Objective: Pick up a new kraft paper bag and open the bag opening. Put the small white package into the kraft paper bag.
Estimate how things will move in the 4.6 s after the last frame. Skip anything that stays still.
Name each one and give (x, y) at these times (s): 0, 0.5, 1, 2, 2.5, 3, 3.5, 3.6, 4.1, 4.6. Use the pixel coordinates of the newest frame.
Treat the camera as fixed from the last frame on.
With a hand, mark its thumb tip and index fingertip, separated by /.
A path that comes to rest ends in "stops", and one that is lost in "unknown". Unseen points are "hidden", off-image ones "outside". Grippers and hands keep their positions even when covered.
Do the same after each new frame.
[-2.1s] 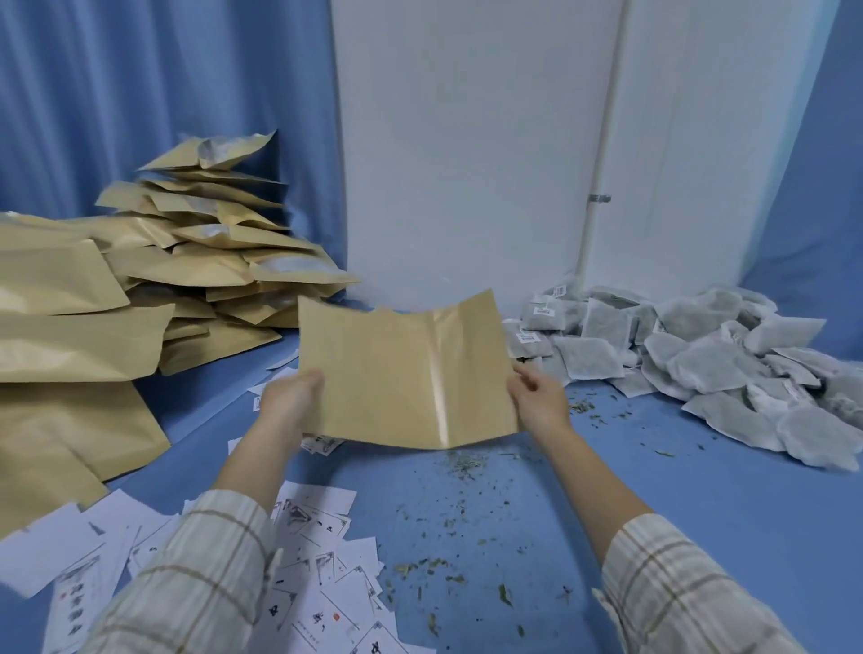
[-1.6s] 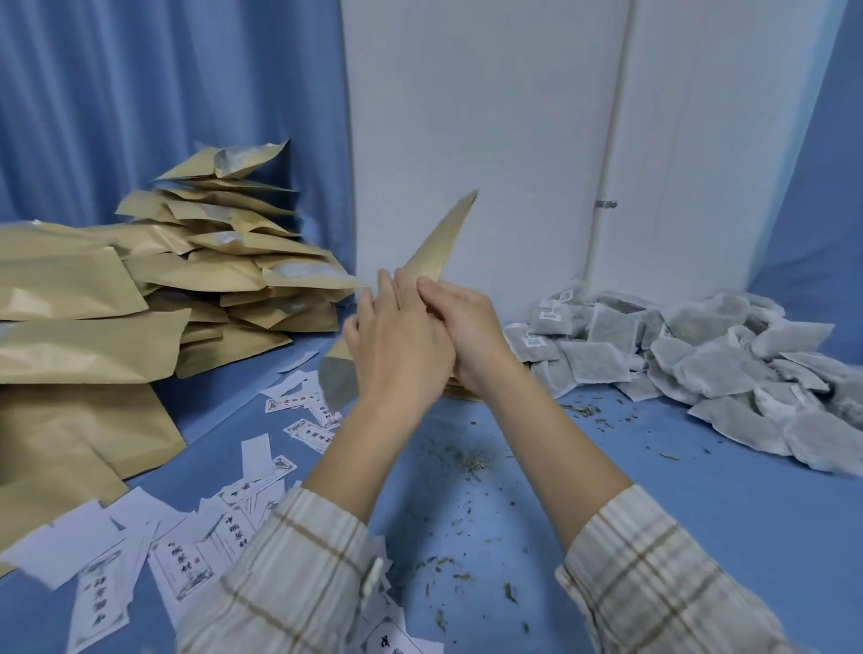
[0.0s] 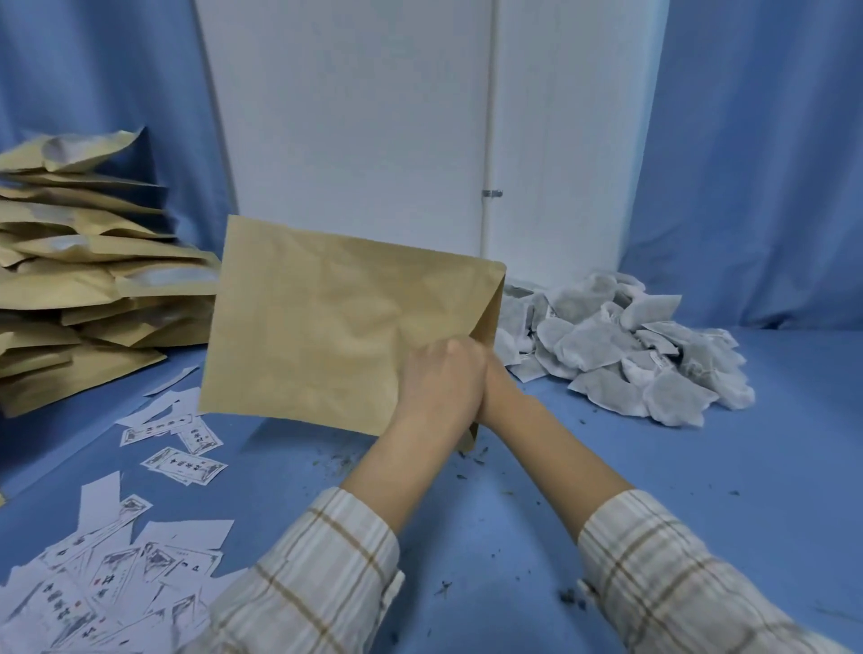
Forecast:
kraft paper bag with window: hidden (409, 351) (412, 376) (465, 394) (425, 399) (452, 391) (413, 395) (406, 392) (406, 391) (432, 389)
small white tea packet: (591, 344) (591, 344) (591, 344) (591, 344) (565, 368) hidden hidden hidden hidden hidden
small white tea packet: (553, 333) (553, 333) (553, 333) (553, 333) (553, 333) (553, 333) (548, 333) (547, 339) (566, 368) (551, 355)

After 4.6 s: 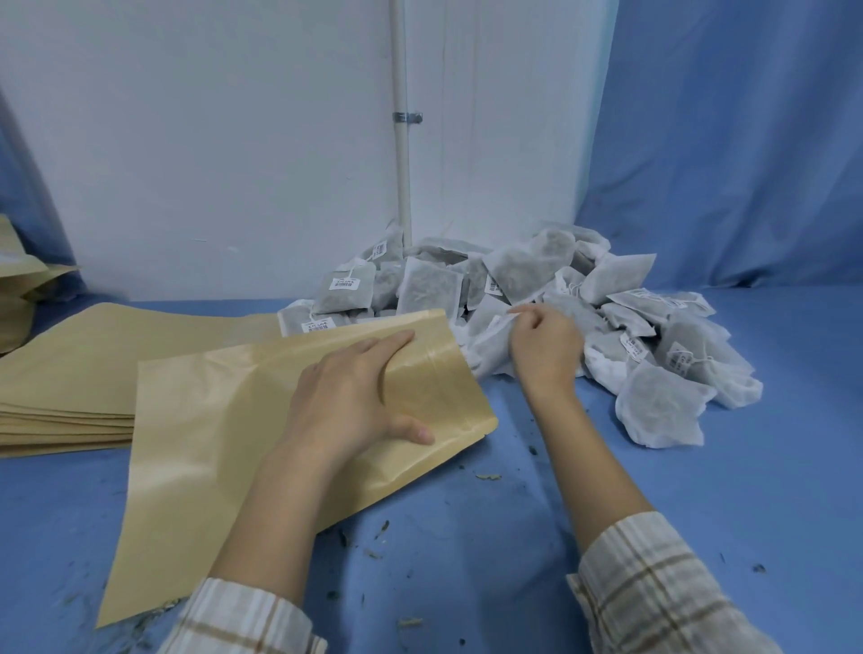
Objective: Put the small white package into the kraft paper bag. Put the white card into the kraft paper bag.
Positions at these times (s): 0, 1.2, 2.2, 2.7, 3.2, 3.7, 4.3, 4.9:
kraft paper bag with window: (290, 438) (245, 434) (205, 441) (234, 411) outside outside hidden outside
small white tea packet: (485, 313) (491, 333) hidden hidden hidden hidden hidden hidden
left hand: (440, 438)/(418, 324) (402, 436)/(378, 319) (373, 407)/(359, 314) (399, 405)/(386, 296) (111, 628)/(158, 406) outside outside unknown
right hand: (536, 315)/(514, 308) (518, 337)/(515, 318) (421, 355)/(437, 320) (452, 346)/(447, 328) (205, 465)/(238, 396) outside outside outside

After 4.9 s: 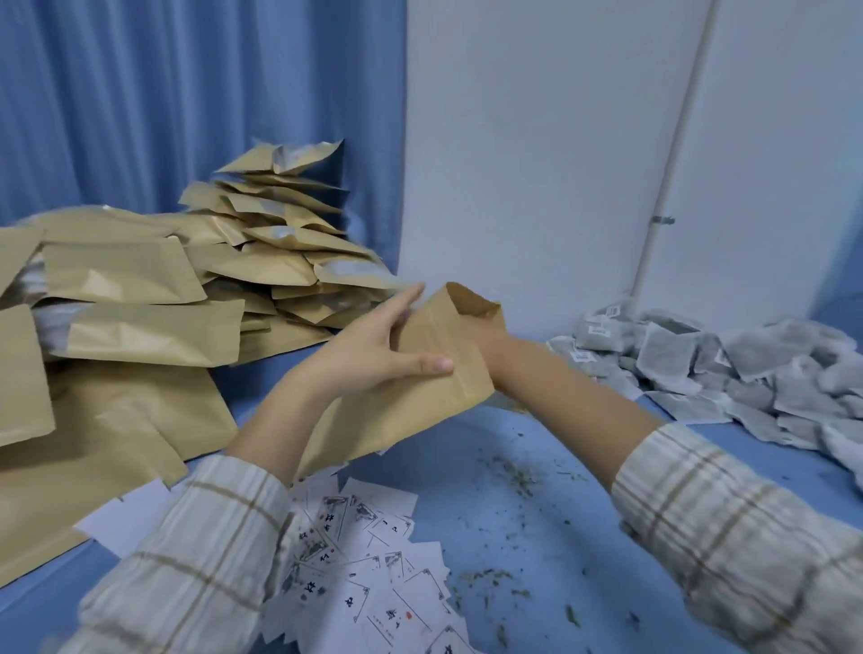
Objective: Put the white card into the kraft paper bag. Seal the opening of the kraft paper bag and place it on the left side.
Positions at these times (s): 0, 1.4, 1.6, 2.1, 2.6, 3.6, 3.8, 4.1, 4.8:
kraft paper bag with window: (398, 384) (495, 336) (516, 355) (515, 369) (556, 403) (502, 356) (496, 355) (486, 369) (127, 290)
left hand: (455, 365)/(432, 282) (460, 218)/(481, 240) (478, 217)/(492, 232) (479, 223)/(480, 232) (489, 216)/(487, 247) (425, 210)/(427, 233) (425, 213)/(424, 235) (473, 336)/(445, 318) (211, 307)/(276, 296)
right hand: (430, 346)/(438, 367) (600, 231)/(611, 234) (598, 237)/(616, 223) (568, 208)/(560, 183) (493, 199)/(542, 239) (572, 180)/(614, 237) (577, 185)/(614, 241) (580, 208)/(589, 241) (214, 229)/(221, 265)

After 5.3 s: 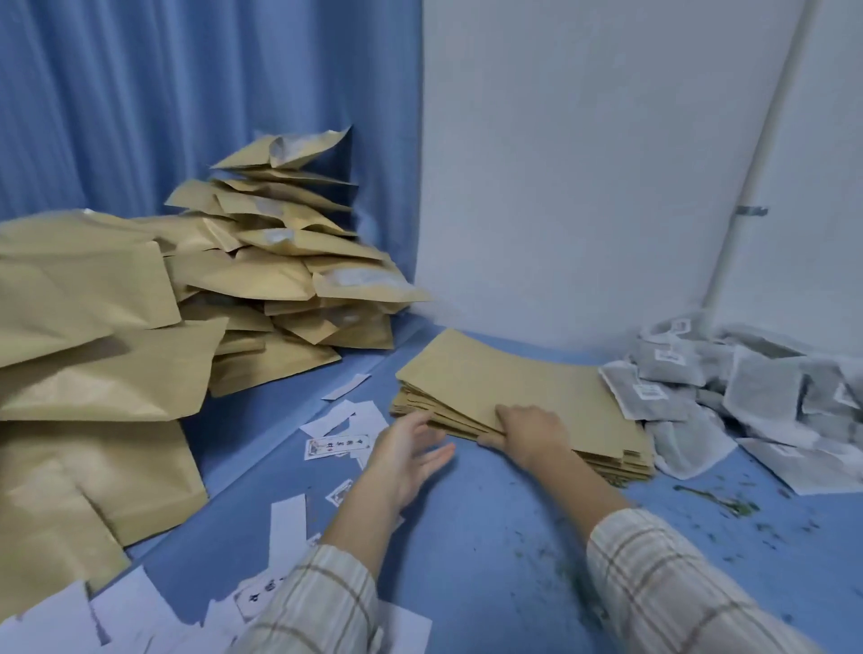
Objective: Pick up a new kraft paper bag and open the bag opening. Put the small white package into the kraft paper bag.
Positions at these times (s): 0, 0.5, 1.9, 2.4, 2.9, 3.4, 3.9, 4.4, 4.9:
kraft paper bag with window: (519, 391) (423, 317) (529, 538) (563, 471) (581, 433) (585, 429) (622, 432) (591, 418) (620, 422)
small white tea packet: (674, 361) (674, 361) (674, 361) (674, 361) (674, 361) (674, 361) (674, 361) (639, 373) hidden
left hand: (438, 413)/(438, 424) (402, 359)/(400, 328) (485, 401)/(488, 420) unknown
right hand: (476, 432)/(502, 419) (449, 384)/(441, 356) (579, 424)/(586, 431) unknown

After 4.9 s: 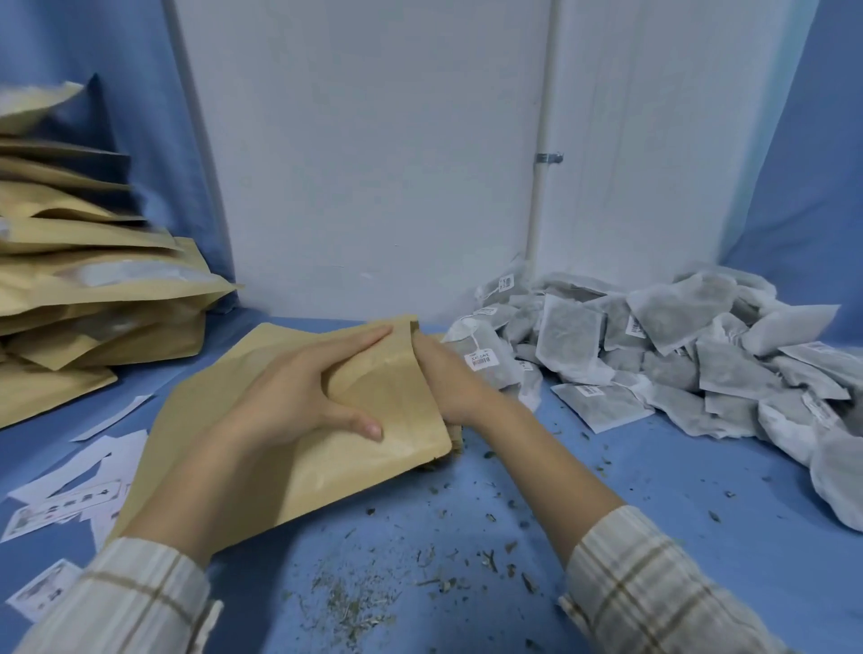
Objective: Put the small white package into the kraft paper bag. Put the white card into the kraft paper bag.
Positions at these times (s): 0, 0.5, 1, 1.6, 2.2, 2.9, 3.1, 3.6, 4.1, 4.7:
kraft paper bag with window: (283, 432) (288, 432) (341, 412) (359, 413) (337, 405) (332, 436) (328, 452) outside outside outside
small white tea packet: (569, 334) (569, 334) (570, 325) (527, 374) hidden hidden hidden hidden hidden hidden
small white tea packet: hidden hidden (506, 358) (496, 355) (489, 352) (505, 357) hidden hidden hidden hidden
left hand: (383, 441)/(396, 327) (408, 432)/(409, 326) (459, 423)/(462, 326) (473, 426)/(479, 324) (455, 415)/(453, 326) (486, 397)/(495, 317) (459, 418)/(444, 346) (305, 521)/(322, 330) outside outside
right hand: (389, 378)/(380, 362) (495, 368)/(506, 334) (529, 350)/(534, 343) (543, 348)/(524, 343) (489, 350)/(490, 353) (474, 359)/(462, 344) (453, 395)/(440, 376) (363, 418)/(308, 401) outside outside

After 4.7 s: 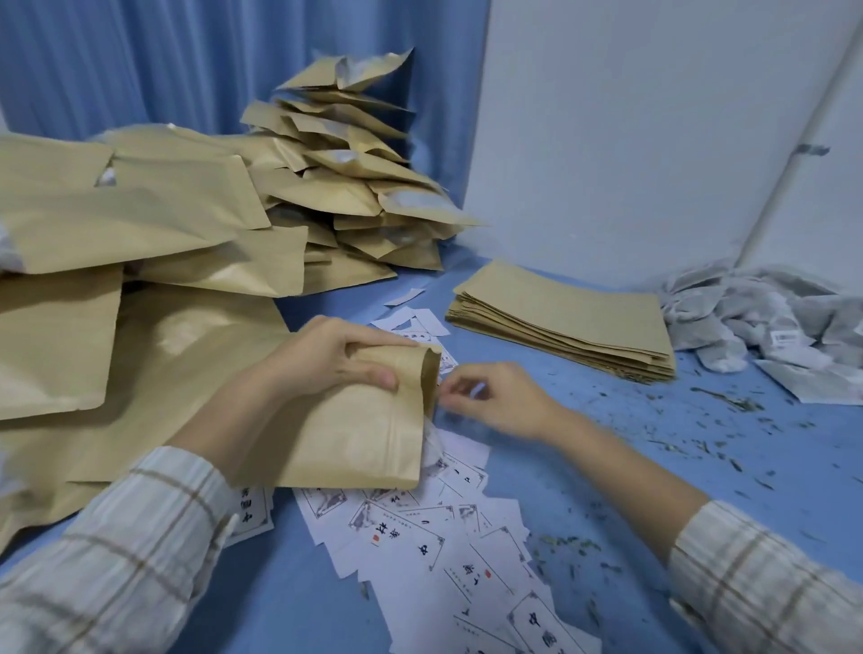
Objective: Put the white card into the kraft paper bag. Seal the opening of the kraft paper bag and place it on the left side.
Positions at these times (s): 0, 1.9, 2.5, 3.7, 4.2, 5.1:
kraft paper bag with window: (303, 418) (648, 287) (662, 279) (715, 346) (715, 320) (697, 350)
left hand: (405, 384)/(422, 339) (629, 95)/(650, 152) (563, 115)/(596, 120) (633, 152)/(640, 173) (684, 160)/(662, 170) (652, 165)/(629, 167)
right hand: (440, 407)/(441, 402) (764, 147)/(725, 130) (817, 151)/(823, 165) (671, 183)/(726, 174) (709, 189)/(741, 180) (749, 195)/outside

